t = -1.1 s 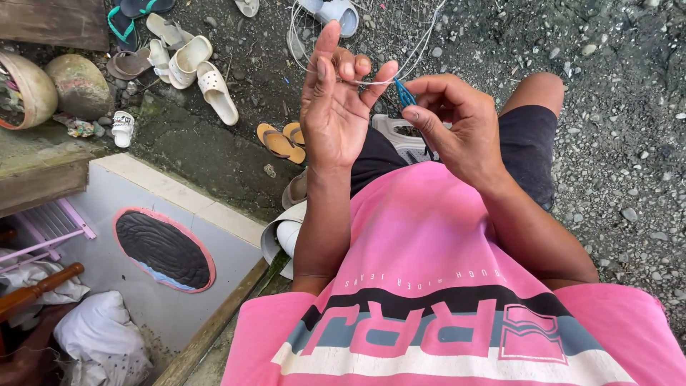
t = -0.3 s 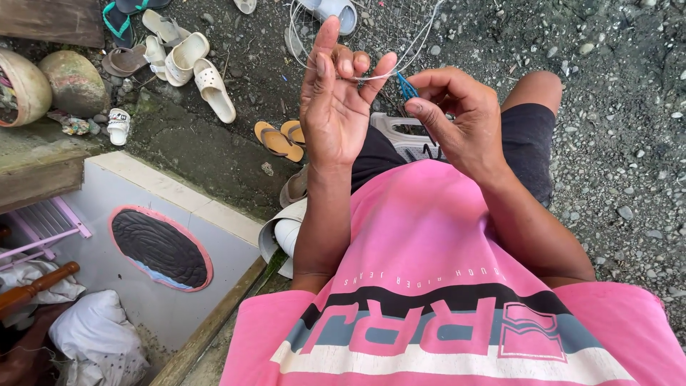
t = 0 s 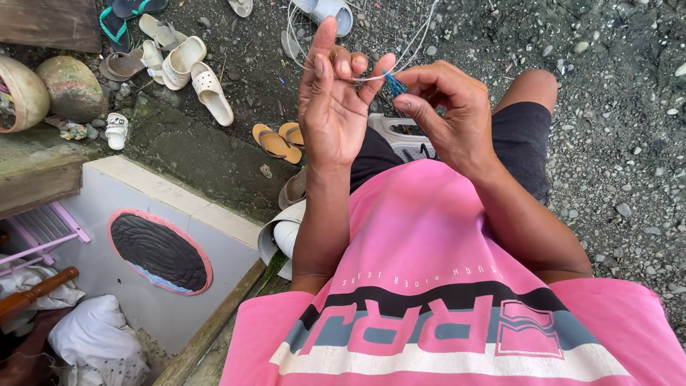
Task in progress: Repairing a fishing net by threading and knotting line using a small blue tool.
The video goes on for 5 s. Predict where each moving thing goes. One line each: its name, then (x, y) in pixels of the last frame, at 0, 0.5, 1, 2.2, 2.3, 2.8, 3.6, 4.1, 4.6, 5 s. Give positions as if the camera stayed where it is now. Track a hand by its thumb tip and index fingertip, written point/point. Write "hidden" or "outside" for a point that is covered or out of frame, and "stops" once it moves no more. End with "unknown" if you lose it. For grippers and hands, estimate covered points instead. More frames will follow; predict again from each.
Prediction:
small blue netting needle: (397, 88) (382, 70) (517, 81) (417, 56) (399, 61) (381, 73) (364, 80) (363, 78) (368, 77) (379, 75)
fishing net with white line: (368, 79) (362, 83) (361, 80) (358, 88) (357, 89) (356, 93) (345, 89) (341, 87) (345, 85) (347, 85)
left hand: (322, 64)/(331, 25) (328, 66)/(334, 24) (325, 68)/(332, 26) (305, 68)/(320, 28) (306, 68)/(320, 29) (308, 69)/(325, 29) (298, 66)/(312, 25) (295, 62)/(307, 22) (297, 66)/(309, 24) (301, 67)/(313, 26)
right hand: (395, 98)/(398, 82) (380, 80)/(378, 56) (499, 87)/(487, 61) (413, 56)/(404, 45) (407, 57)/(398, 48) (378, 67)/(386, 68) (374, 75)/(369, 71) (375, 75)/(369, 69) (380, 77)/(372, 67) (393, 71)/(384, 64)

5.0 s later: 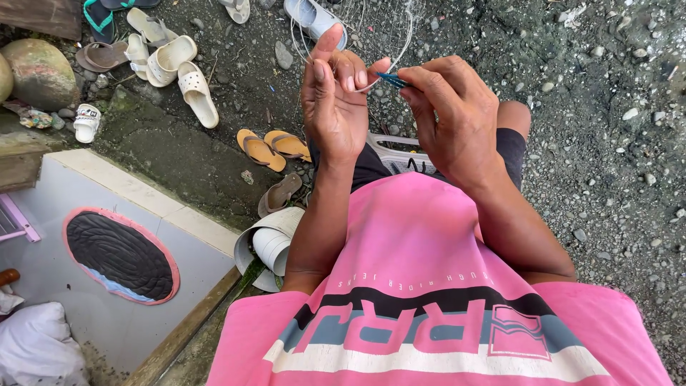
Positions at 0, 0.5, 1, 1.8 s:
small blue netting needle: (398, 81) (447, 58) (342, 89) (424, 7)
fishing net with white line: (362, 90) (373, 88) (380, 86) (391, 83)
left hand: (321, 68)/(337, 32) (332, 66)/(348, 30) (364, 82)/(366, 65) (388, 86)/(356, 29)
right hand: (411, 80)/(404, 72) (445, 57)/(445, 35) (356, 91)/(339, 91) (453, 1)/(444, 15)

